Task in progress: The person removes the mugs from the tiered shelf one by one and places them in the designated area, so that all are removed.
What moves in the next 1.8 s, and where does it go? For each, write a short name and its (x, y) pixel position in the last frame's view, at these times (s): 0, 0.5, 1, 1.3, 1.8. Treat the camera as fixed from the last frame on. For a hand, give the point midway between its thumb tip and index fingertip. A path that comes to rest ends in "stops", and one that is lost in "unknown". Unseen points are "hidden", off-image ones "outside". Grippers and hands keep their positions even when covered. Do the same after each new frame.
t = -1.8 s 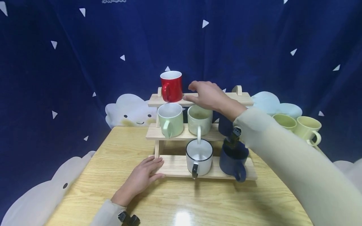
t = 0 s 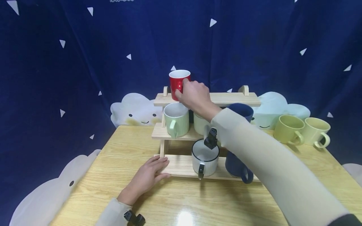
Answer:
right hand: (183, 90) (192, 87) (192, 86) (196, 85) unknown

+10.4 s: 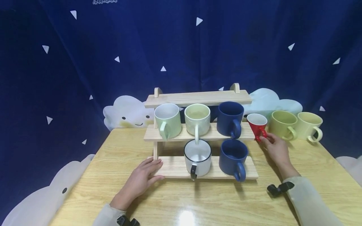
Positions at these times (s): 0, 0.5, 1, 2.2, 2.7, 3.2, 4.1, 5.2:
dark blue mug: (230, 119) (230, 119) (230, 119) (230, 119) (230, 119) (231, 119) (232, 121) (247, 117)
right hand: (264, 135) (269, 131) (263, 125) (240, 129) (239, 129) (249, 128) (250, 126) (266, 125)

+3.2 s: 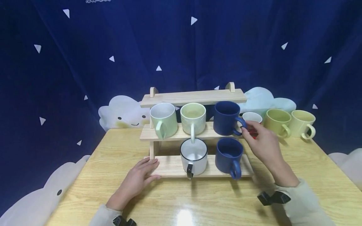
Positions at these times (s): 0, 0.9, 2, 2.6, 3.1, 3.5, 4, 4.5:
dark blue mug: (227, 118) (228, 120) (243, 116) (261, 115) (277, 120) (289, 127) (303, 133) (310, 140)
right hand: (244, 126) (245, 125) (260, 124) (279, 126) (295, 131) (306, 137) (321, 145) (329, 151)

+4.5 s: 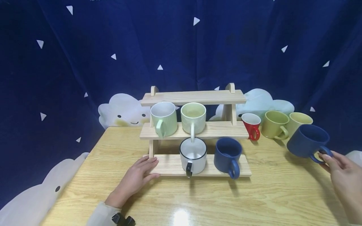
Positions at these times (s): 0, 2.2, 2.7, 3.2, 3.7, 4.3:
dark blue mug: (308, 141) hidden (323, 148) stops

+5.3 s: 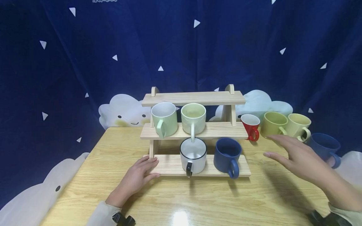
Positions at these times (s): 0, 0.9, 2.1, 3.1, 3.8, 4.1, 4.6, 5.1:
right hand: (267, 145) (227, 142) (197, 133) (203, 127) (208, 127) (210, 129) (210, 130) (212, 131)

